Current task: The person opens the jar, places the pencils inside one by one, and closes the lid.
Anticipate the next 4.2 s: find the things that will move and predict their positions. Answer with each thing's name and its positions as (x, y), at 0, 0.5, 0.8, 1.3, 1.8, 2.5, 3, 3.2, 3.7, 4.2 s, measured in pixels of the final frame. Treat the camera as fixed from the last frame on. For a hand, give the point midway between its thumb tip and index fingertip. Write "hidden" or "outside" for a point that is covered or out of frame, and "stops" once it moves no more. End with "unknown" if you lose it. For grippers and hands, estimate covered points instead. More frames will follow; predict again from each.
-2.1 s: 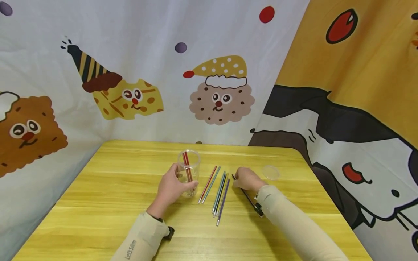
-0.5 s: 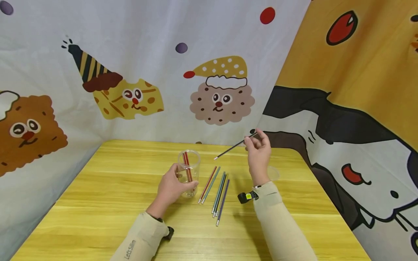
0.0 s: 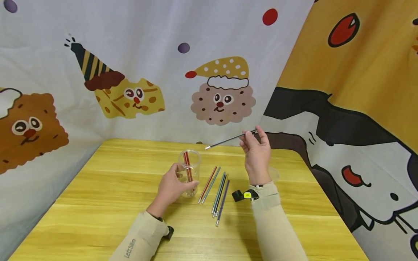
black pencil: (231, 139) (221, 143) (211, 147) (190, 169) (187, 173) (183, 173) stops
right hand: (254, 129) (242, 131) (229, 132) (190, 151) (187, 156) (181, 158) (179, 160) (180, 159) (219, 159) (229, 177)

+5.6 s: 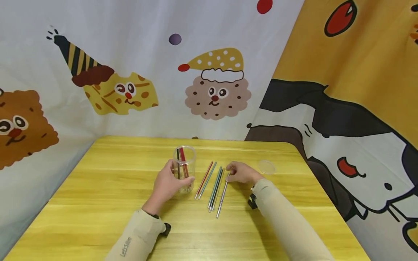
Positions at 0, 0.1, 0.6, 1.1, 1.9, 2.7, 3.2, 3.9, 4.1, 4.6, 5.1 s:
purple pencil: (223, 196) (223, 194) (239, 193) (243, 195) (236, 164) (205, 120) (189, 142) (183, 169) stops
right hand: (227, 175) (227, 175) (230, 175) (235, 177) (234, 139) (221, 97) (192, 122) (182, 147) (182, 149) stops

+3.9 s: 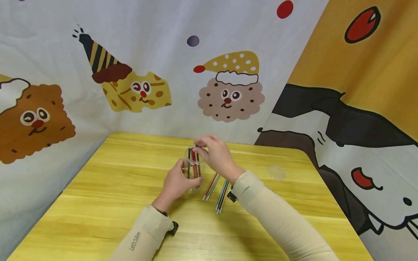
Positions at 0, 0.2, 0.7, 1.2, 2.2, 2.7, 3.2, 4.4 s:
right hand: (194, 147) (195, 149) (194, 151) (194, 151) (193, 151) (193, 150) (208, 135) (229, 156)

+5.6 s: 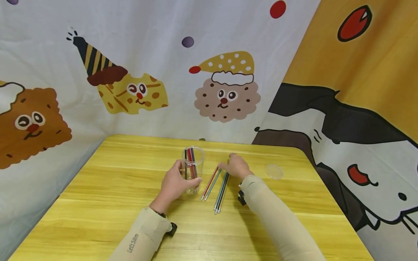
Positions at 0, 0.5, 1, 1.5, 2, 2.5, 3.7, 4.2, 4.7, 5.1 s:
teal pencil: (214, 183) (214, 182) (214, 182) (213, 182) (213, 182) (216, 183) (229, 185) (235, 187) stops
green pencil: (221, 190) (221, 190) (221, 190) (221, 190) (221, 190) (221, 190) (230, 192) (238, 193) stops
dark striped pencil: (223, 192) (223, 192) (223, 192) (223, 192) (223, 192) (223, 192) (232, 196) (243, 197) stops
yellow pencil: (224, 193) (224, 193) (224, 193) (224, 193) (224, 193) (224, 193) (235, 196) (246, 197) stops

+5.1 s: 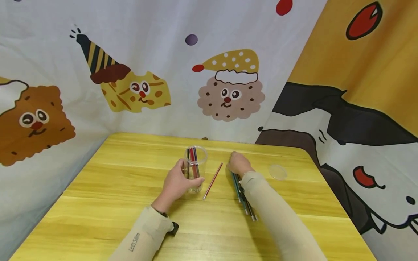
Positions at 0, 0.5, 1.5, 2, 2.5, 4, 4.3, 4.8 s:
teal pencil: (235, 184) (233, 180) (216, 137) (200, 168) (199, 170) stops
right hand: (231, 160) (231, 164) (225, 119) (200, 149) (198, 153) (214, 154) (233, 161) (251, 174)

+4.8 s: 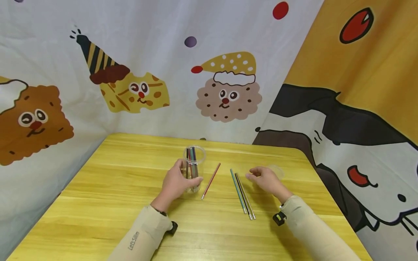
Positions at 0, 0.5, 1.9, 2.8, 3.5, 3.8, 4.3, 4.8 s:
yellow pencil: (246, 196) (246, 196) (259, 191) (208, 134) (200, 165) (200, 169) stops
left hand: (197, 173) (197, 173) (196, 174) (195, 176) (197, 165) (201, 160) stops
right hand: (249, 173) (247, 177) (250, 177) (205, 119) (194, 149) (192, 153) (192, 154) (192, 150)

